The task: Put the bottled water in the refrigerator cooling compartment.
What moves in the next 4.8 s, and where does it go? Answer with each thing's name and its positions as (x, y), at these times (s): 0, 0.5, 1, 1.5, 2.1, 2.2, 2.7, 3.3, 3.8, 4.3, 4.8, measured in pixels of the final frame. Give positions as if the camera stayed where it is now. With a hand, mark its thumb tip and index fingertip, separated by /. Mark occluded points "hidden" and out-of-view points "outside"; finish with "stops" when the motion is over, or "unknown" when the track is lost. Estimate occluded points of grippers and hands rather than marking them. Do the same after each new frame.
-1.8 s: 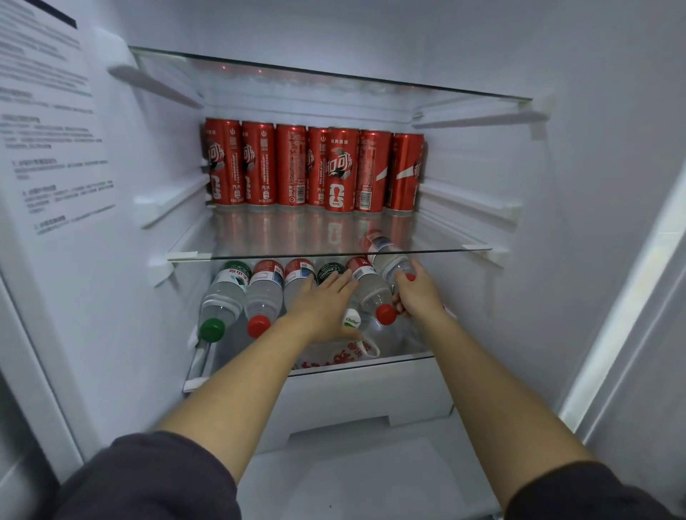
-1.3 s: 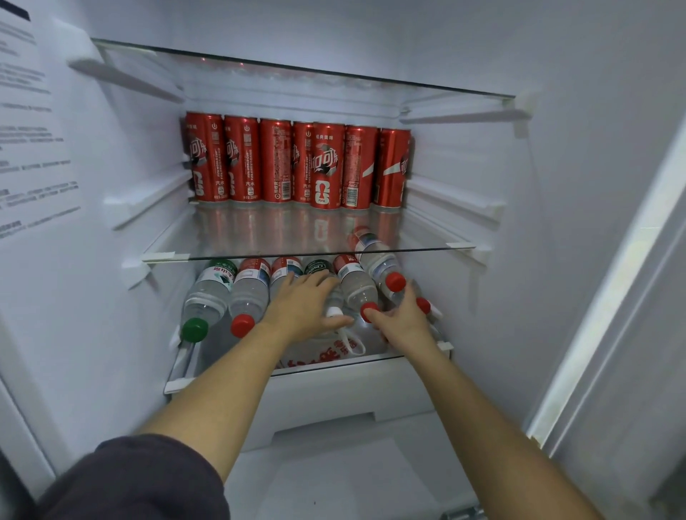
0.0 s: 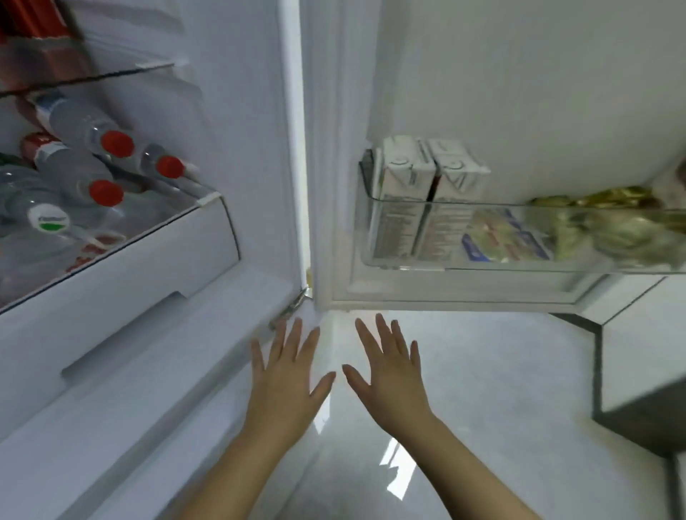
left hand: (332, 361)/(312, 345) (598, 473)/(552, 400) outside outside outside unknown
right hand: (344, 360)/(362, 314) (626, 482)/(660, 442) outside outside unknown

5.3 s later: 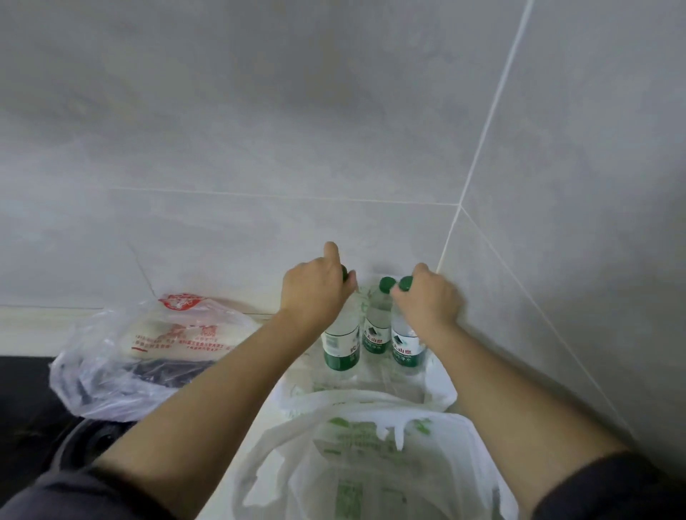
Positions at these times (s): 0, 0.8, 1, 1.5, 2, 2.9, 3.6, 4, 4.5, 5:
green-capped water bottle: (342, 327) outside outside outside outside outside outside hidden hidden hidden
green-capped water bottle: (407, 330) outside outside outside outside outside outside outside hidden hidden
left hand: (349, 263)/(331, 262) outside outside outside outside outside outside unknown
right hand: (401, 280)/(418, 279) (75, 390)/(140, 413) outside outside outside outside outside unknown

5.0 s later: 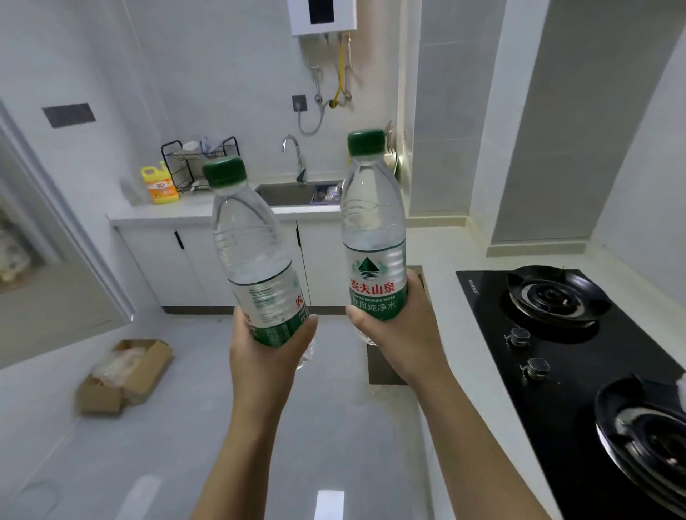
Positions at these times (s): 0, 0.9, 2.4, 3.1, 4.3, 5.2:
green-capped water bottle: (258, 261) outside hidden hidden outside outside
green-capped water bottle: (374, 234) (32, 271) outside outside outside outside
left hand: (314, 319)/(280, 300) outside outside outside outside outside
right hand: (347, 312)/(373, 274) (32, 356)/(56, 317) outside outside outside outside

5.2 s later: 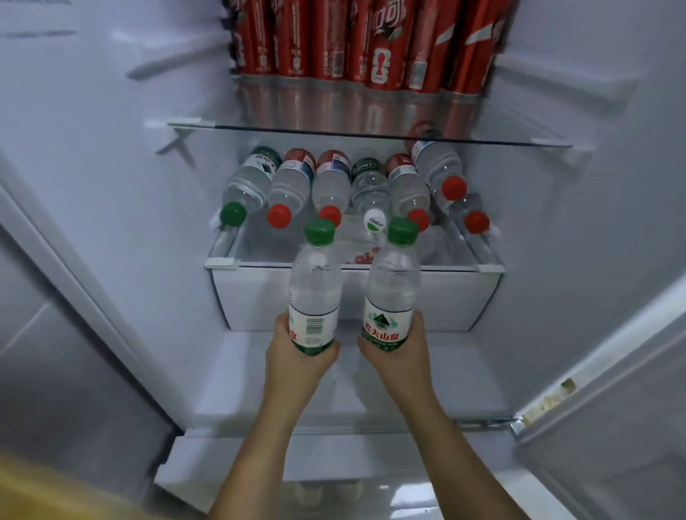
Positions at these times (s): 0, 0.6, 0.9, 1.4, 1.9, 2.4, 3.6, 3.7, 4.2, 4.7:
green-capped water bottle: (316, 289) (309, 296) (307, 305) (305, 313) (307, 316) (307, 315) (310, 235) (322, 207) (361, 178) (354, 164)
green-capped water bottle: (392, 287) (385, 297) (384, 301) (402, 296) (456, 195) (400, 178) (391, 150) stops
left hand: (337, 343)/(307, 315) (323, 319)/(295, 299) (328, 230)/(301, 203) (330, 229)/(325, 235) (328, 228)/(326, 232) (328, 228)/(324, 233) (345, 167)/(296, 156) (360, 152)/(305, 132) (392, 207)/(367, 196) (364, 214)/(358, 195)
right hand: (360, 342)/(387, 313) (365, 327)/(388, 301) (386, 231)/(407, 221) (409, 228)/(429, 242) (539, 149)/(542, 169) (397, 195)/(416, 176) (389, 171)/(408, 161) (391, 172)/(408, 160) (394, 179)/(406, 158) (391, 179)/(406, 162)

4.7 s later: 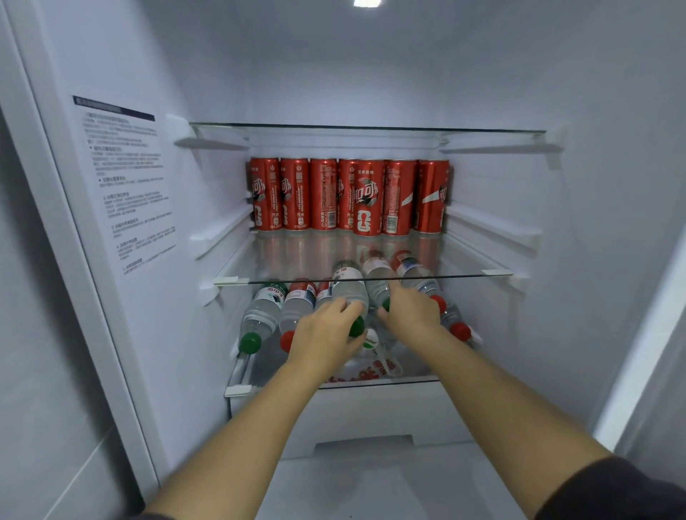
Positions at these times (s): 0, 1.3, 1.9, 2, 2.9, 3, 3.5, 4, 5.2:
left hand: (362, 334)/(356, 319) (330, 337)/(329, 344) (252, 338)/(261, 344) (254, 337)/(263, 342) (372, 341)/(359, 322) (378, 378)/(359, 342) outside unknown
right hand: (381, 302)/(391, 286) (403, 338)/(384, 340) (457, 332)/(447, 334) (460, 330)/(452, 334) (439, 347)/(433, 335) (443, 383)/(443, 359) outside unknown

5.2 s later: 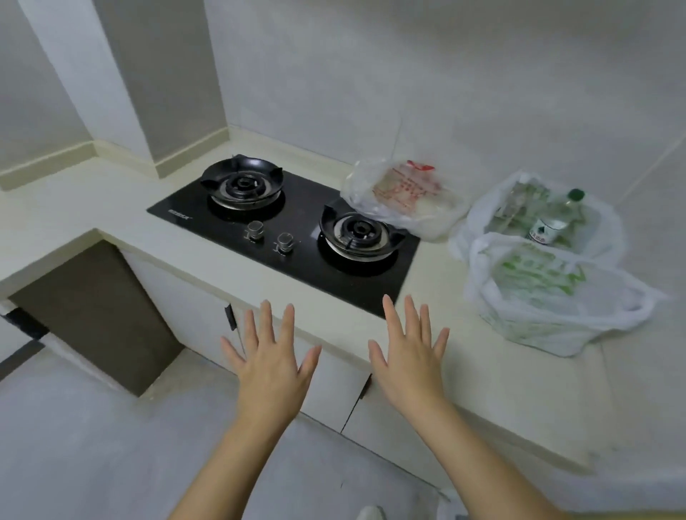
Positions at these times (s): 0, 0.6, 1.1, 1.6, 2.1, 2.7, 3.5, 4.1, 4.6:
green-capped water bottle: (555, 219) (555, 219) (555, 214) (548, 224) (547, 225) (553, 219) (476, 174) (427, 266) (426, 271)
white-capped clear water bottle: (508, 208) (508, 208) (520, 188) (498, 213) (496, 223) (512, 179) (421, 187) (354, 286) (356, 292)
left hand: (317, 336)/(287, 297) (443, 261)/(428, 233) (538, 190)/(535, 170) (529, 181)/(522, 176) (539, 205)/(535, 195) (552, 131)/(539, 130) (454, 125)/(439, 129) (373, 242)/(361, 244) (374, 262)/(368, 261)
right hand: (374, 334)/(391, 290) (507, 248)/(528, 222) (565, 198)/(578, 185) (566, 193)/(574, 195) (569, 194)/(577, 193) (567, 190)/(578, 195) (487, 126)/(498, 130) (426, 239)/(434, 237) (425, 247)/(435, 244)

